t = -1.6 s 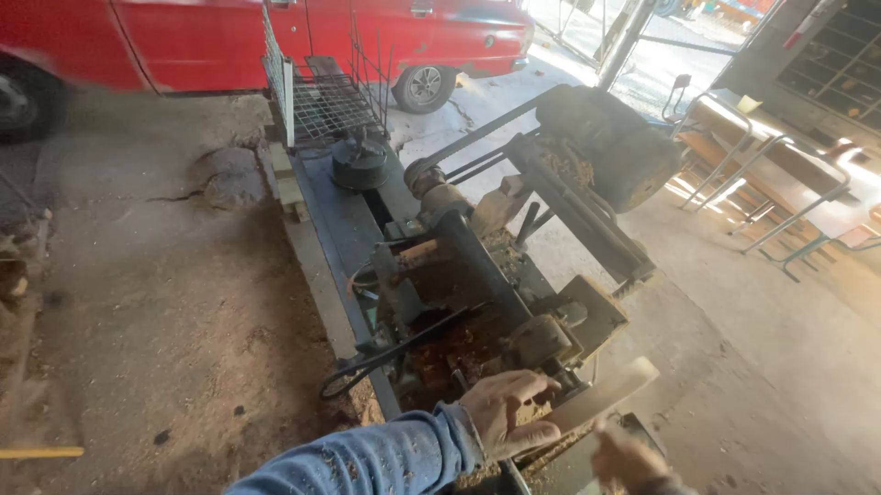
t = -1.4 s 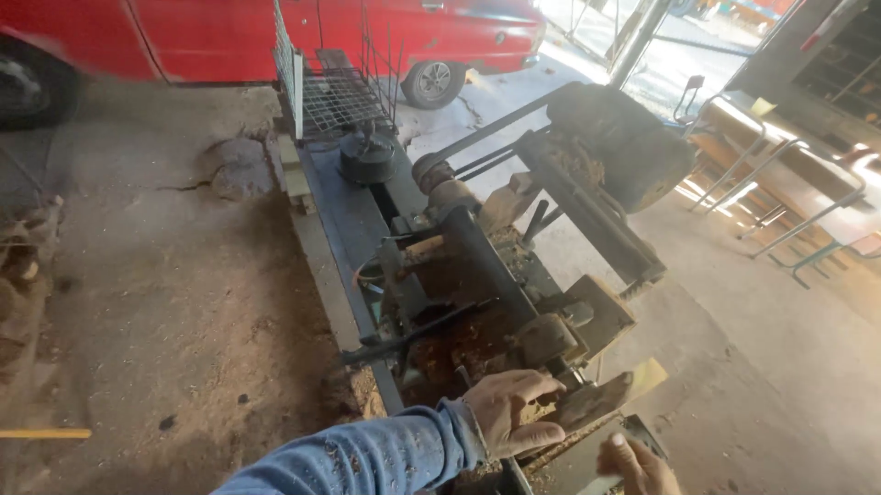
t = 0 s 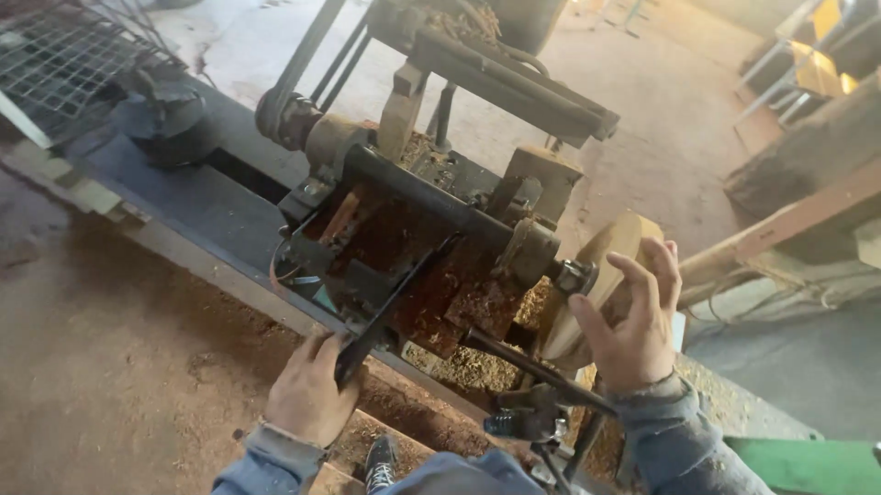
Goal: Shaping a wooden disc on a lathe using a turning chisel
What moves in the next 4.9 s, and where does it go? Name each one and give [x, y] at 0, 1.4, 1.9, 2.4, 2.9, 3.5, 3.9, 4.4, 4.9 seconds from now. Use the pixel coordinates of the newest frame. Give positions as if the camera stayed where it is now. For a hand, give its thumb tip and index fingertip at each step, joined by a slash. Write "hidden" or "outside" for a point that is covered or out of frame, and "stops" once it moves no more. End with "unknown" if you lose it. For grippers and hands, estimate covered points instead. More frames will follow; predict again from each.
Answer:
round wooden disc: [600, 286] [582, 282] [591, 288] [591, 294] [589, 293] [592, 289] [592, 286] [584, 291] [590, 293]
long black metal tongs: [394, 302] [379, 299] [405, 305] [409, 308] [380, 347] [385, 292] [399, 287] [407, 294] [413, 296]
left hand: [368, 369]/[352, 341] [347, 367]/[352, 344] [378, 399]/[373, 353] [384, 389]/[391, 356] [336, 456]/[326, 399] [353, 396]/[334, 342] [373, 390]/[352, 336] [366, 396]/[371, 345] [368, 403]/[367, 354]
right hand: [582, 299]/[614, 258] [601, 279]/[593, 261] [616, 258]/[602, 239] [621, 234]/[604, 222] [625, 231]/[602, 221] [609, 284]/[598, 269] [606, 290]/[598, 272] [638, 239]/[641, 235] [618, 218]/[608, 249]

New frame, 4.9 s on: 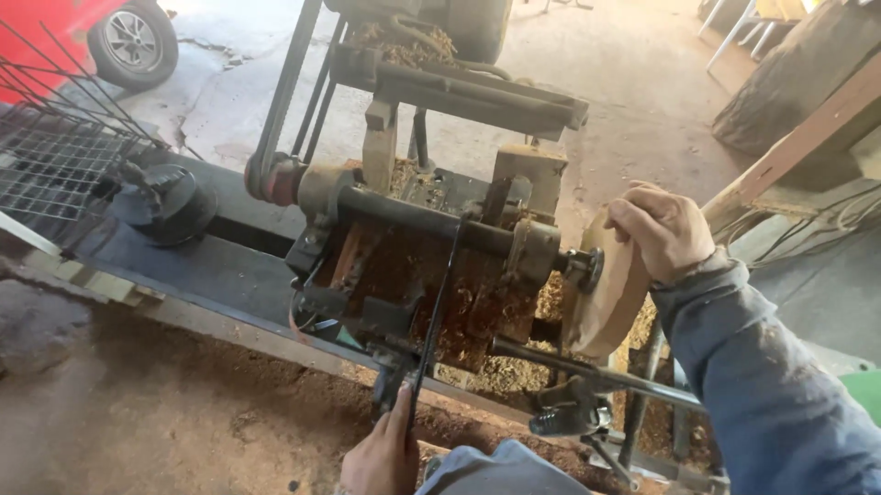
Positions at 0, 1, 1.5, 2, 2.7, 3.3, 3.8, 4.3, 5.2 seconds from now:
round wooden disc: [606, 279] [613, 271] [618, 241] [621, 216] [626, 253] [620, 279] [627, 279] [621, 282] [621, 286]
long black metal tongs: [436, 319] [472, 184] [491, 113] [512, 103] [511, 103] [510, 110] [502, 144] stops
large open-ended steel wrench: hidden hidden hidden hidden hidden hidden hidden [400, 390] [401, 471]
right hand: [615, 202]/[613, 233] [672, 154]/[615, 186] unknown

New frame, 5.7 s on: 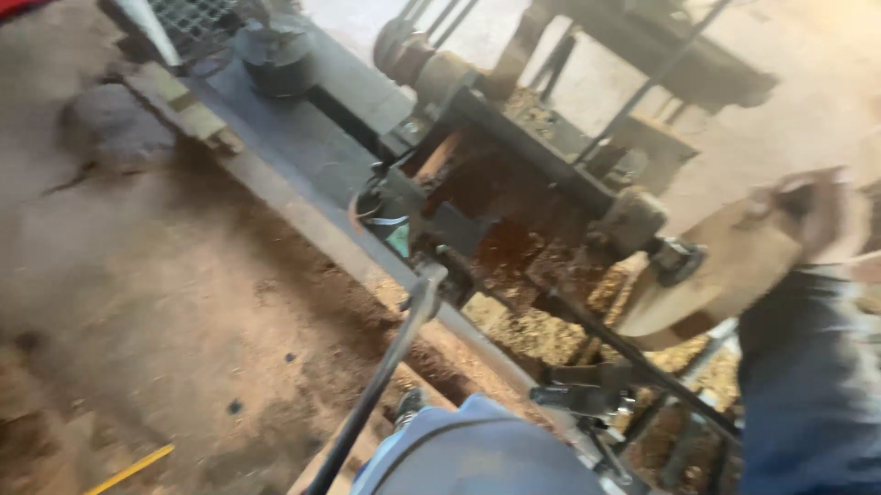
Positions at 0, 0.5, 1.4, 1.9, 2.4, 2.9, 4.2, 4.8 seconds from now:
round wooden disc: [706, 272] [714, 276] [730, 273] [730, 276] [730, 276] [741, 280] [770, 273] [759, 273]
large open-ended steel wrench: [467, 359] [506, 360] [532, 344] [562, 341] [625, 330] [701, 312] outside outside
right hand: [835, 172]/[784, 195] [844, 169]/[782, 189] [846, 168]/[783, 191] [837, 167]/[783, 188] [843, 162]/[786, 186] [852, 167]/[791, 190] [863, 163]/[814, 195] [865, 160]/[812, 186]

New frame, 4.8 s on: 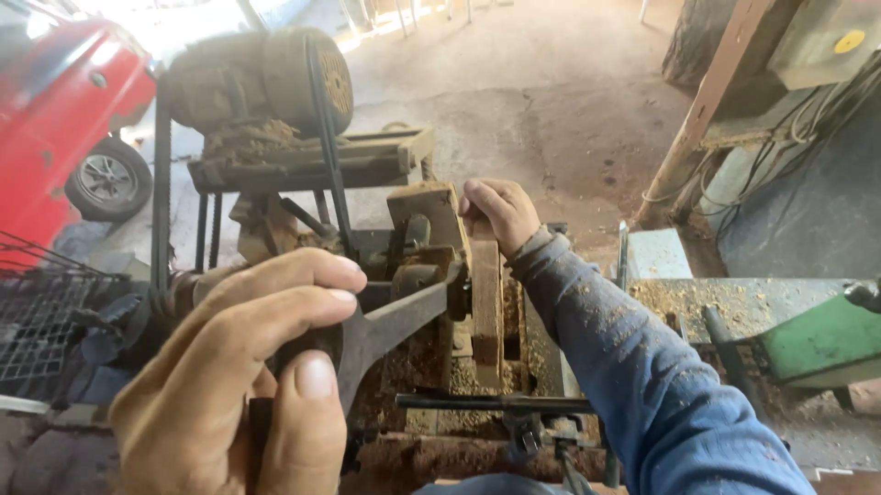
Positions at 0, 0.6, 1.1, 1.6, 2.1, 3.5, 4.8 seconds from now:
round wooden disc: [485, 300] [485, 297] [490, 303] [479, 325] [456, 331] [422, 336] [493, 294]
large open-ended steel wrench: [385, 327] [381, 322] [336, 320] [382, 474] [409, 445] [350, 490] [368, 461]
left hand: [336, 328]/[370, 269] [349, 332]/[383, 272] [314, 344]/[339, 268] outside/[355, 485] outside outside [323, 345]/[322, 323]
right hand: [468, 183]/[464, 215] [470, 178]/[464, 211] [470, 180]/[463, 211] [452, 221]/[456, 249] [441, 302]/[449, 309] [431, 431]/[442, 444] [513, 226]/[502, 218]

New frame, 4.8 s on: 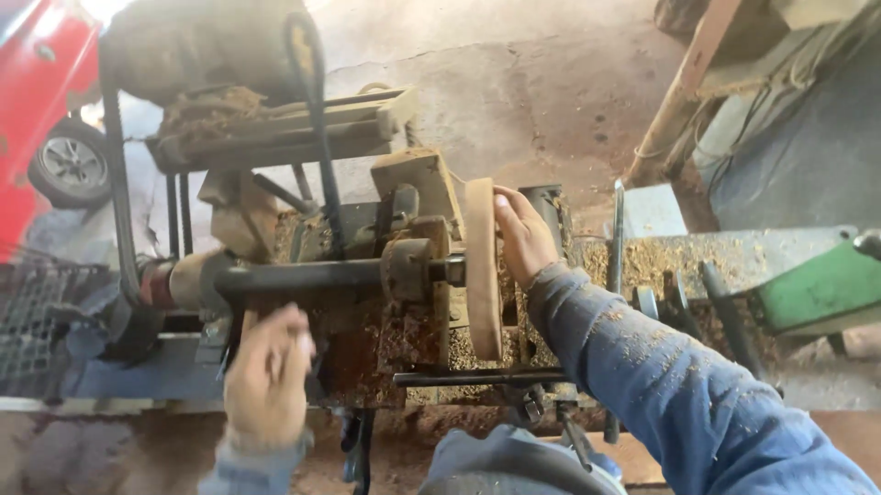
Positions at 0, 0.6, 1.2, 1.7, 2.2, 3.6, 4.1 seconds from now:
round wooden disc: [482, 269] [496, 263] [483, 266] [481, 272] [482, 269] [600, 215] [562, 229]
long black metal tongs: [321, 138] [314, 123] [227, 363] [320, 471] [318, 480] [342, 378] [342, 378]
left hand: [304, 338]/[301, 314] [349, 169]/[327, 179] [261, 331]/[251, 337] [341, 494]/[316, 458] outside [342, 440]/[339, 417] [345, 459]/[341, 436]
right hand: [499, 197]/[488, 188] [506, 190]/[499, 177] [498, 193]/[489, 185] [496, 201]/[492, 198] [493, 226]/[493, 216] [581, 288]/[575, 279] [558, 302]/[552, 291]

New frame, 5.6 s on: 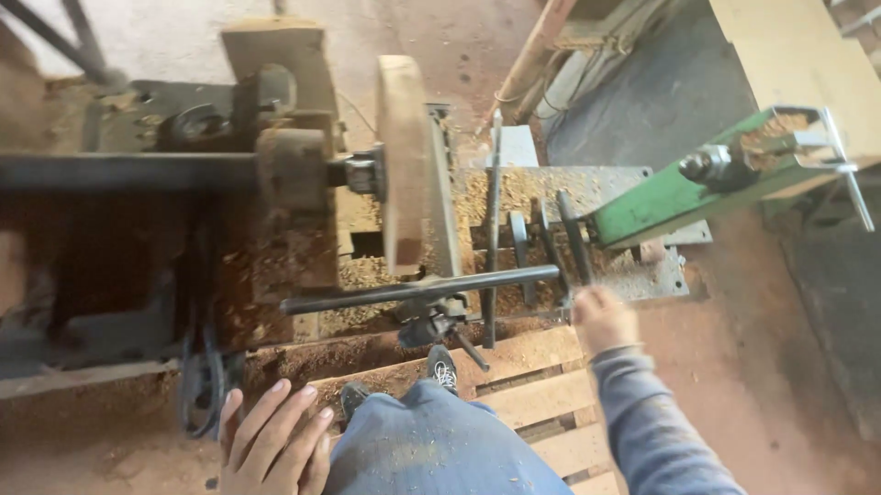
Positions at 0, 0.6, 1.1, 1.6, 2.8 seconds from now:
dark steel turning chisel: [574, 241] [574, 241] [574, 241] [574, 241] [591, 281]
left hand: [322, 429]/[330, 418] [431, 405]/[438, 391] [467, 429]/[460, 412] [456, 455]/[455, 439] [559, 453]/[561, 436]
right hand: [582, 297]/[572, 306] [570, 273]/[569, 275] [555, 254]/[562, 246] [565, 293]/[570, 279] [624, 342]/[616, 354]

